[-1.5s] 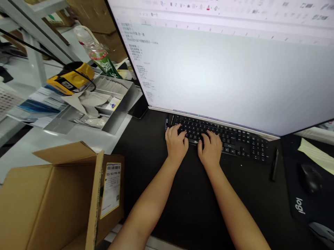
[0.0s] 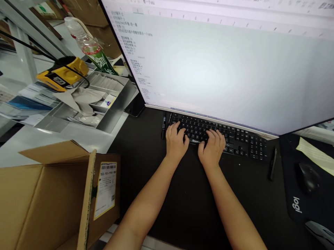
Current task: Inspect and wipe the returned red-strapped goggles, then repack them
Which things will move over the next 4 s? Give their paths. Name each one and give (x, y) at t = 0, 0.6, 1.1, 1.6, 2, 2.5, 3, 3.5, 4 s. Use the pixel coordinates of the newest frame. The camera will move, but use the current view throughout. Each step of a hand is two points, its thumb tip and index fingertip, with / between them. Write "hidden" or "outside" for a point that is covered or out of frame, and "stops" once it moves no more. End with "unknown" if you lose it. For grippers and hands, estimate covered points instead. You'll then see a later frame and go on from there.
left hand: (184, 135)/(186, 129) (186, 136)/(186, 128) (186, 136)/(186, 129) (186, 136)/(186, 129) (186, 136)/(187, 130) (186, 136)/(187, 129) (186, 136)/(187, 129) (187, 135)/(190, 131) (192, 139)/(195, 132)

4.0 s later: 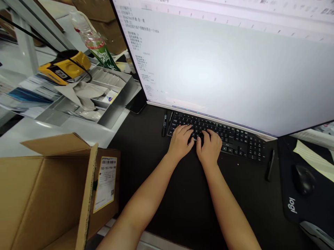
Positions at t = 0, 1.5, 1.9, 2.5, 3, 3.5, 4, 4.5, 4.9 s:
left hand: (192, 137)/(195, 131) (197, 135)/(188, 119) (193, 134)/(188, 124) (186, 134)/(184, 128) (189, 136)/(188, 128) (191, 137)/(194, 130) (191, 136)/(190, 127) (195, 134)/(185, 118) (195, 133)/(184, 118)

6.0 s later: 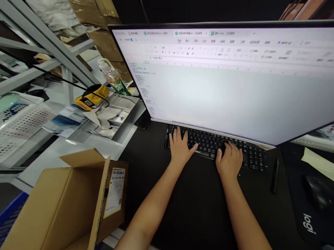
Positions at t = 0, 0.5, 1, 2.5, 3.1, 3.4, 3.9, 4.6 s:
left hand: (196, 143)/(187, 131) (196, 142)/(187, 132) (190, 147)/(190, 141) (189, 149)/(192, 144) (190, 149)/(192, 145) (191, 149)/(191, 143) (190, 149)/(190, 144) (188, 149)/(189, 144)
right hand: (219, 149)/(225, 143) (219, 150)/(224, 143) (220, 150)/(224, 143) (197, 151)/(199, 142) (200, 151)/(202, 143) (198, 151)/(198, 145) (196, 151)/(198, 144) (194, 151)/(197, 144)

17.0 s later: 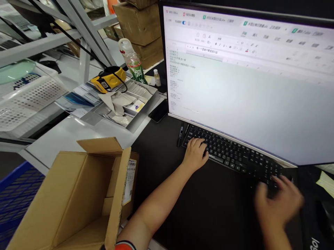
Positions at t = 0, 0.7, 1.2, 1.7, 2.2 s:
left hand: (207, 151)/(209, 147) (211, 156)/(214, 150) stops

